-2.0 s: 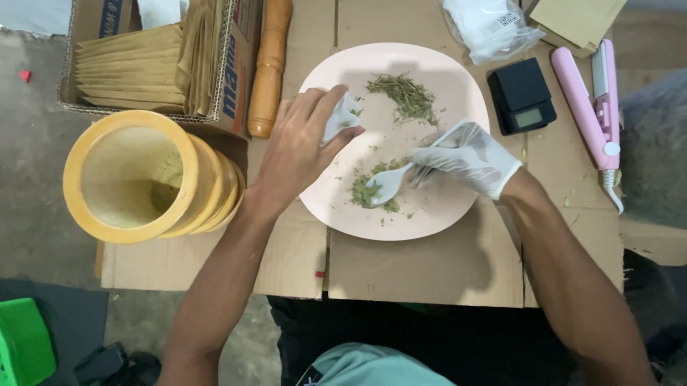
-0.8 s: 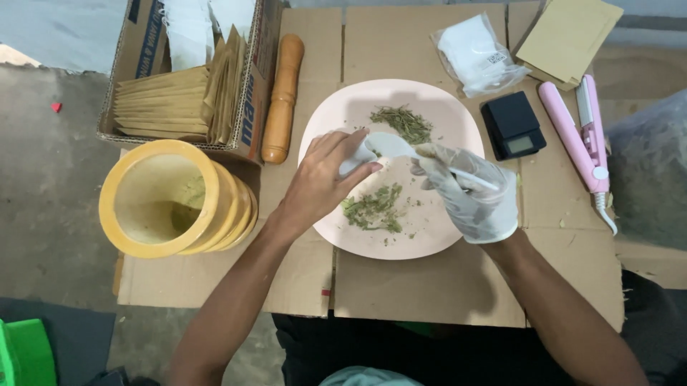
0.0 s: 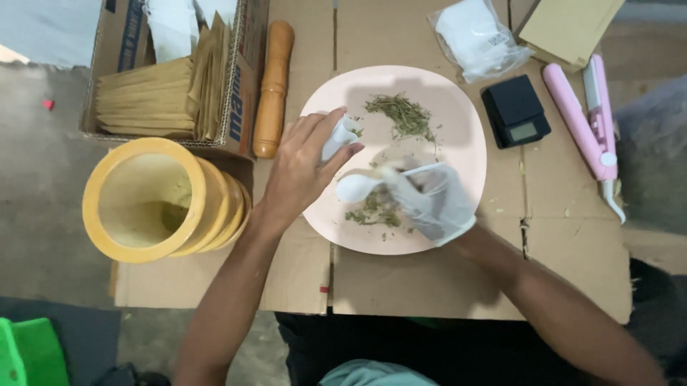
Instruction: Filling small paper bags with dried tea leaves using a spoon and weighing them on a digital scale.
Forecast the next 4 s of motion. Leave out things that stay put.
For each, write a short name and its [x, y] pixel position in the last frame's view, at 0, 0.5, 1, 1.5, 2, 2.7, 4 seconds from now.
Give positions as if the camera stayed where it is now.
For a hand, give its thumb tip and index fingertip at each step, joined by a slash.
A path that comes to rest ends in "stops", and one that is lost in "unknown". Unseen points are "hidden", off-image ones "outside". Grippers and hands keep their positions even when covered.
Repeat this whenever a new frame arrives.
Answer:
white plastic spoon: [382, 180] [418, 178] [411, 143] [402, 176] [428, 175] [419, 154] [421, 140]
small white paper tea bag: [339, 137] [338, 135] [339, 136] [338, 135] [337, 135] [336, 136] [350, 149]
left hand: [357, 145]/[346, 107] [356, 146]/[344, 108] [356, 148]/[344, 110] [355, 146]/[343, 109] [356, 146]/[341, 109] [355, 147]/[340, 107] [375, 162]/[360, 112]
right hand: [392, 163]/[393, 163] [408, 165]/[405, 164] [416, 163]/[414, 151] [407, 179]/[402, 157] [435, 176]/[428, 168] [416, 145]/[416, 149] [426, 142]/[425, 128]

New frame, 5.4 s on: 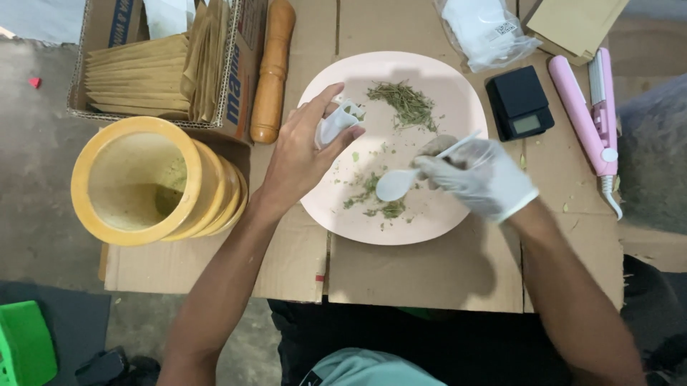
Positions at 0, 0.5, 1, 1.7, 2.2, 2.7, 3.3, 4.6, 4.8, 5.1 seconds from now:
white plastic spoon: [419, 170] [416, 177] [418, 149] [464, 154] [397, 169] [458, 110] [444, 124] [406, 172] [392, 180] [410, 156]
small white paper tea bag: [338, 123] [339, 123] [336, 121] [336, 120] [342, 125] [355, 138] [354, 135] [343, 123] stops
left hand: [358, 132]/[339, 83] [360, 135]/[341, 85] [360, 132]/[341, 81] [361, 131]/[343, 86] [365, 138]/[347, 88] [376, 154]/[366, 112] [375, 148]/[365, 105] [363, 135]/[346, 91] stops
right hand: [408, 164]/[410, 169] [425, 177]/[415, 170] [423, 149]/[419, 137] [474, 147]/[458, 143] [393, 157]/[395, 165] [475, 94]/[461, 103] [448, 128]/[443, 120] [399, 172]/[396, 162] [390, 176]/[391, 182] [403, 145]/[405, 153]

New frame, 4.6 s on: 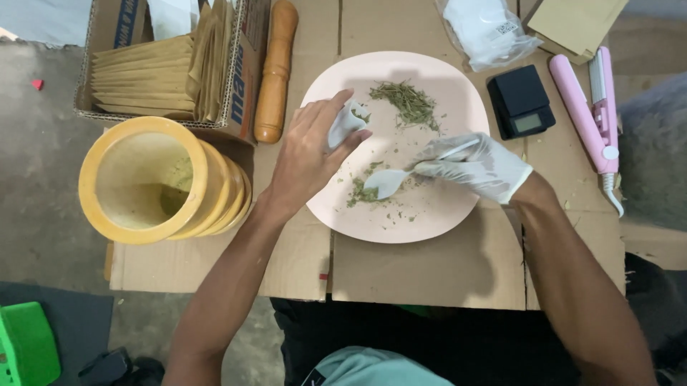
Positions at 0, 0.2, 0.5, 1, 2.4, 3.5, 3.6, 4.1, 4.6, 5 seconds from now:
white plastic spoon: [410, 172] [396, 179] [413, 155] [436, 124] hidden hidden hidden hidden hidden hidden
small white paper tea bag: [348, 123] [346, 123] [345, 121] [361, 141] [372, 143] [393, 145] [392, 141] [396, 137] [399, 143] [399, 144]
left hand: [368, 135]/[351, 91] [367, 135]/[350, 90] [366, 134]/[349, 88] [382, 153]/[373, 106] [383, 149]/[368, 111] [373, 132]/[368, 130] [372, 131]/[366, 129] [377, 136]/[377, 130] [385, 148]/[379, 137] [384, 148]/[380, 140]
right hand: [403, 171]/[400, 161] [394, 175]/[395, 181] [407, 145]/[409, 152] [446, 127]/[436, 118] [369, 160]/[379, 136] [378, 165]/[382, 145] [377, 164]/[380, 143] [382, 162]/[383, 140] [381, 156]/[378, 143] [375, 159]/[374, 143]

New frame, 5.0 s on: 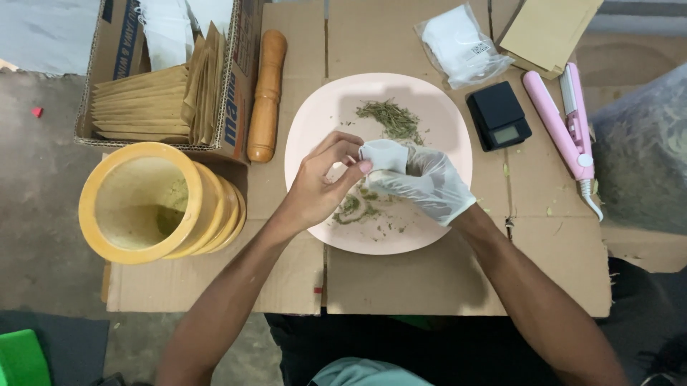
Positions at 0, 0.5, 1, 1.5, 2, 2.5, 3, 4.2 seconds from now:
small white paper tea bag: [384, 160] [381, 149] [383, 159] [392, 162] [384, 157] [376, 157] [367, 153] [369, 152]
left hand: [370, 164]/[366, 156] [366, 158]/[363, 154] [365, 161]/[362, 159] [374, 169]/[372, 150] [363, 157]/[361, 153] [363, 158]/[360, 153] [360, 155]/[354, 156] [359, 154]/[350, 160]
right hand: [363, 174]/[361, 160] [374, 179]/[374, 162] [373, 179]/[377, 164] [368, 176]/[373, 161] [372, 169]/[374, 159] [376, 172]/[378, 156] [421, 140]/[444, 109] [498, 113]/[512, 124]

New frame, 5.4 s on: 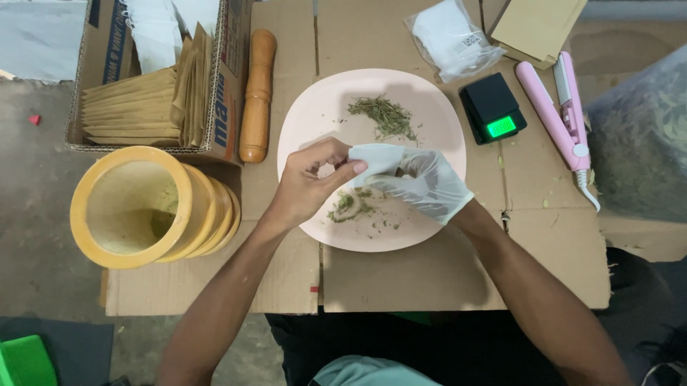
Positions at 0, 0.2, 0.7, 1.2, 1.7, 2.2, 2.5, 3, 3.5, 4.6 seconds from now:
small white paper tea bag: [375, 162] [378, 161] [372, 152] [377, 158] [378, 165] [375, 161] [374, 165] [377, 162] [507, 76] [496, 85]
left hand: [364, 165]/[356, 163] [366, 172]/[359, 168] [359, 161]/[353, 158] [363, 167]/[355, 166] [362, 169]/[357, 165] [360, 164]/[355, 161] [360, 166]/[355, 162] [363, 177]/[360, 156] [419, 144]/[432, 113] [482, 101]/[494, 61]
right hand: [357, 172]/[362, 154] [359, 168]/[365, 150] [372, 165]/[375, 146] [373, 154]/[375, 136] [378, 143]/[379, 125] [386, 138]/[386, 119] [389, 132]/[387, 112] [405, 126]/[401, 104] [523, 68]/[528, 56] [520, 69]/[538, 55]

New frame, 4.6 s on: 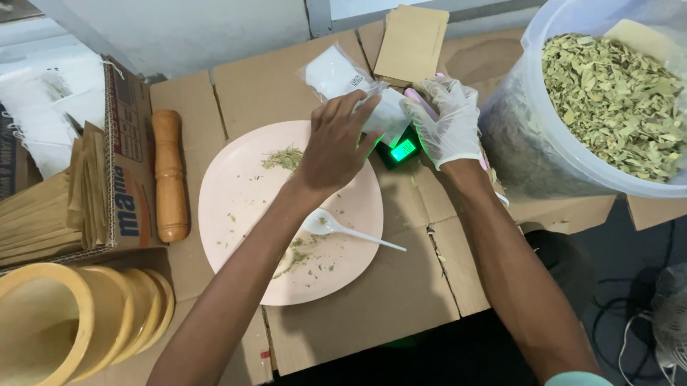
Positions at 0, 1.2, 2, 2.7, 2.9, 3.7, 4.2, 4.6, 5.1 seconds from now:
small white paper tea bag: [388, 116] [33, 85] [87, 110] [120, 111] [119, 112] [122, 118] [115, 120] [105, 120] [104, 119]
left hand: [379, 132]/[378, 97] [49, 107]/[6, 78] [108, 127]/[58, 82] [118, 149]/[69, 58] [119, 138]/[66, 57] [125, 148]/[63, 62] [127, 152]/[68, 64] [121, 146]/[64, 63] [115, 157]/[57, 70]
right hand: [404, 98]/[415, 83] [62, 72]/[61, 69] [116, 96]/[111, 103] [130, 108]/[104, 79] [138, 118]/[105, 78] [104, 112]/[116, 98] [124, 122]/[106, 92] [115, 123]/[113, 108] [128, 127]/[129, 112]

